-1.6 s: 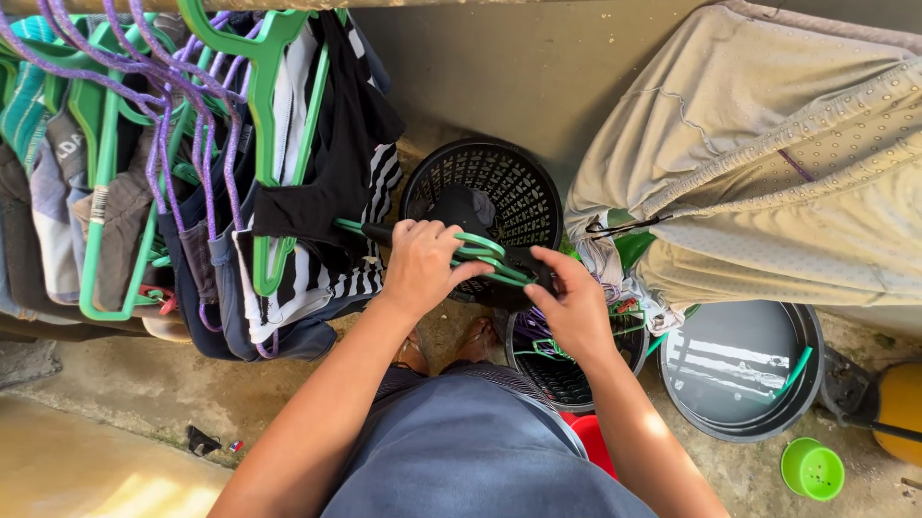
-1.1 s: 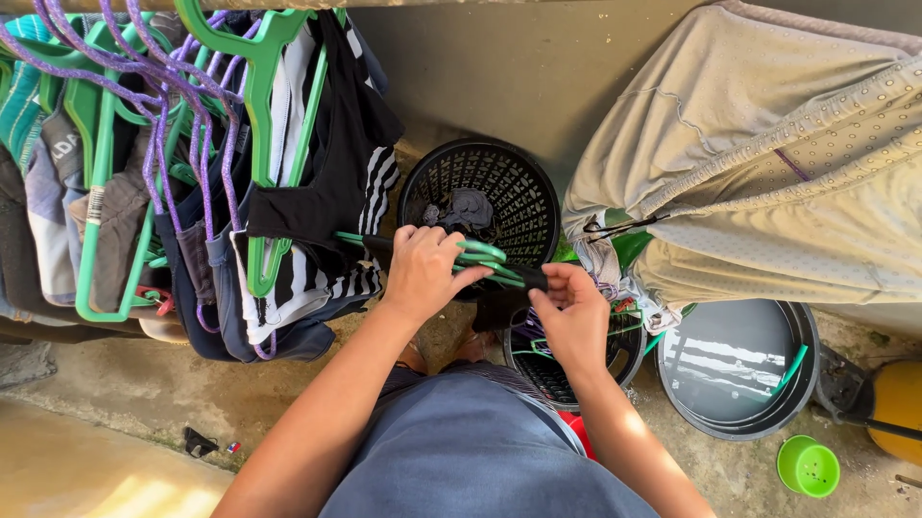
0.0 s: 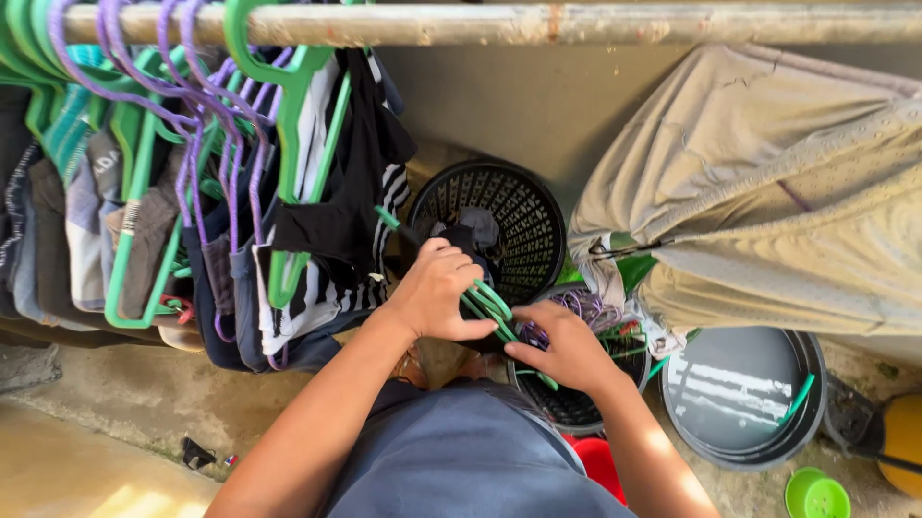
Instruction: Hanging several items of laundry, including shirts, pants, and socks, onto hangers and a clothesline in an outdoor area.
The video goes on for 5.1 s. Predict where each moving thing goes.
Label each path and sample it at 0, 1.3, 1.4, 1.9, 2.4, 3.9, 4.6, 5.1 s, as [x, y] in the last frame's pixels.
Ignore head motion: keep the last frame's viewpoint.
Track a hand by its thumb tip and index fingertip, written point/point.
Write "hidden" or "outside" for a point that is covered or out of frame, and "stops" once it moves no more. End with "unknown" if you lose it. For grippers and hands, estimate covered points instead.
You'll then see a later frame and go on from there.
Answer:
green plastic hanger: [483, 302] [320, 84] stops
black tank top: [454, 252] [378, 172] stops
light grey underwear: [478, 226] [478, 226] [478, 226] [478, 226] [473, 242] [511, 246] [514, 237] [510, 248]
left hand: [490, 323]/[470, 291] [496, 289]/[492, 259] [501, 291]/[497, 261] [469, 292]/[463, 278] [451, 271]/[443, 264] [466, 209]/[454, 218] [518, 218]/[515, 198] [530, 219]/[535, 191]
right hand: [510, 347]/[521, 306] [502, 278]/[499, 272] [519, 310]/[516, 308] [514, 282]/[512, 281] [471, 252]/[477, 247] [560, 274]/[572, 252] [514, 309]/[525, 254] [510, 292]/[534, 277]

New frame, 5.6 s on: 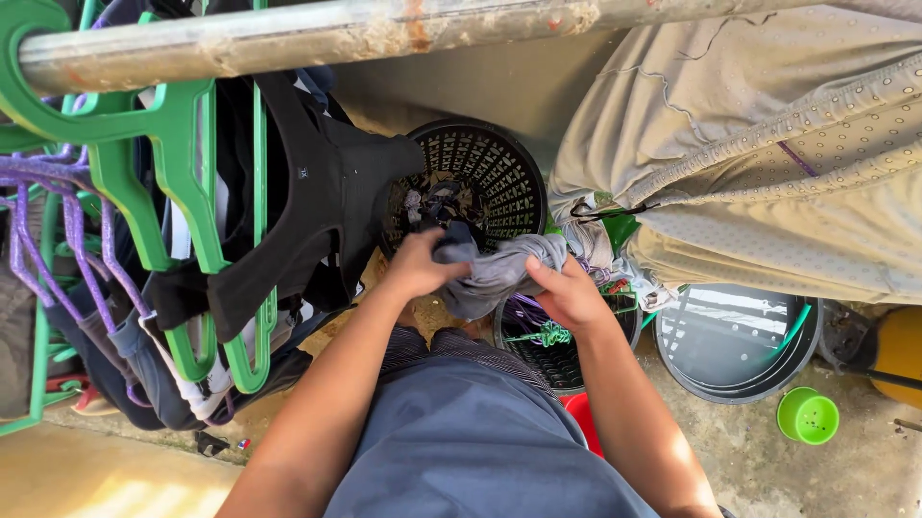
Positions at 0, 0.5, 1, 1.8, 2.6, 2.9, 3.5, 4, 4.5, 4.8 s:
light grey underwear: [497, 270] [477, 240] [460, 237] [468, 256] [489, 268] [492, 258] [464, 266] [480, 241] [480, 240] [480, 251]
left hand: [467, 272]/[431, 222] [385, 205]/[397, 214] [454, 201]/[465, 199] [439, 231]/[430, 237] [463, 288]/[455, 276] [456, 249]/[446, 256] [482, 243]/[479, 242] [481, 264]/[480, 257] [436, 210]/[433, 200] [423, 206]/[408, 199]
right hand: [530, 260]/[509, 248] [543, 249]/[540, 252] [494, 258]/[483, 258] [512, 257]/[500, 257] [531, 233]/[513, 240] [542, 234]/[545, 245] [472, 284]/[465, 275] [491, 248]/[486, 243] [527, 238]/[531, 222] [551, 232]/[553, 218]

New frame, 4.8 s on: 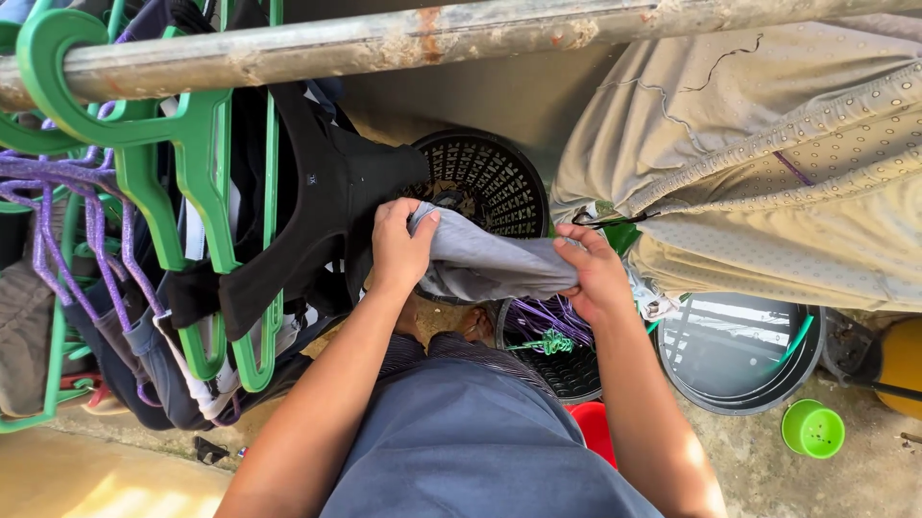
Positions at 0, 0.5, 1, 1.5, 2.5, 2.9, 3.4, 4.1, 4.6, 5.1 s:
light grey underwear: [490, 259] [493, 249] [504, 227] [490, 250] [437, 251] [469, 241] [480, 240] stops
left hand: [434, 215]/[419, 208] [505, 296]/[481, 272] [463, 214]/[466, 219] [480, 239]/[483, 220] [460, 254]/[481, 227] [475, 251]/[481, 226] [445, 214]/[454, 205] [467, 231]/[464, 222] [455, 225]/[424, 197] [431, 187]/[421, 177]
right hand: [559, 242]/[561, 228] [520, 234]/[510, 212] [535, 243]/[567, 198] [558, 250]/[554, 221] [487, 298]/[470, 226] [531, 284]/[528, 281] [552, 259]/[554, 227] [483, 294]/[475, 270] [593, 259]/[618, 233] [562, 289]/[586, 216]

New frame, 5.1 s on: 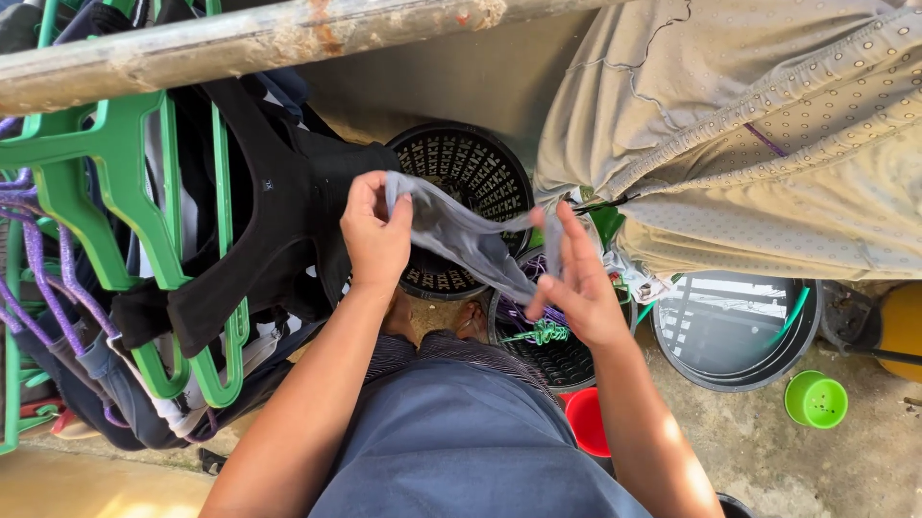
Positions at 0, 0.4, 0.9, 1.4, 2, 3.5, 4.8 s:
light grey underwear: [461, 235] [472, 255] [448, 247] [456, 257] [455, 252] [458, 261] [448, 262]
purple wire hanger: hidden hidden hidden [533, 302] [560, 310] [499, 305] [521, 233]
left hand: [405, 191]/[393, 182] [430, 232]/[414, 238] [423, 266]/[415, 257] [446, 292]/[441, 281] [449, 270]/[444, 252] [470, 259]/[462, 246] [457, 286]/[417, 191]
right hand: [543, 283]/[562, 207] [526, 269]/[527, 248] [549, 299]/[557, 292] [514, 301]/[523, 285] [539, 314]/[558, 334] [563, 264]/[543, 275] [579, 258]/[570, 250]

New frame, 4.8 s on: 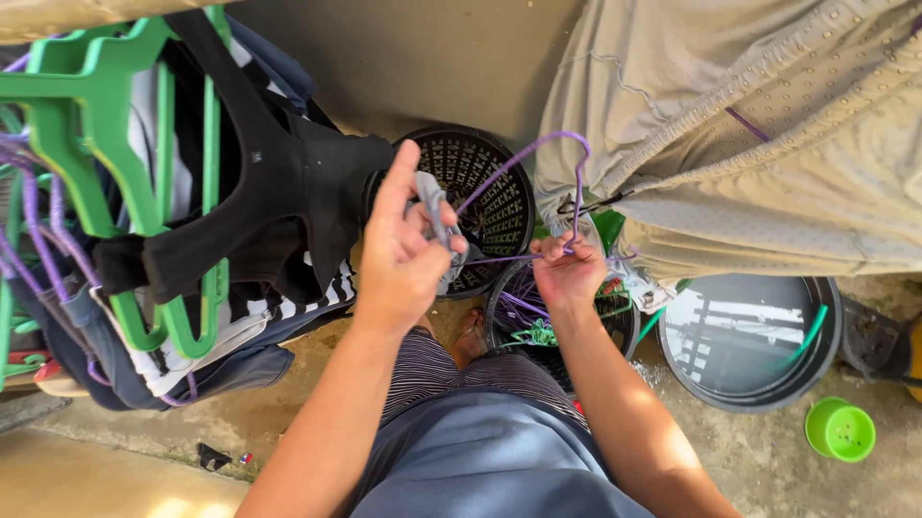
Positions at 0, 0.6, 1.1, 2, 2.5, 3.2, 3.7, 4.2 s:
light grey underwear: [439, 223] [436, 245] [456, 260] [461, 263] [452, 226] [474, 218] [484, 229] [463, 216]
purple wire hanger: [519, 209] [518, 250] [516, 266] [498, 263] [498, 216] [516, 194] [505, 234] [500, 198]
left hand: [448, 248]/[409, 148] [364, 242]/[325, 187] [362, 216]/[354, 193] [405, 240]/[403, 234] [520, 343]/[520, 320] [526, 351]/[529, 338] [507, 322]/[488, 296] [508, 308]/[500, 301]
right hand: [580, 244]/[570, 235] [584, 219]/[572, 216] [594, 261]/[584, 266] [536, 274]/[534, 280] [525, 180]/[514, 195] [566, 138]/[550, 156] [532, 178]/[521, 188] [538, 173]/[524, 179]

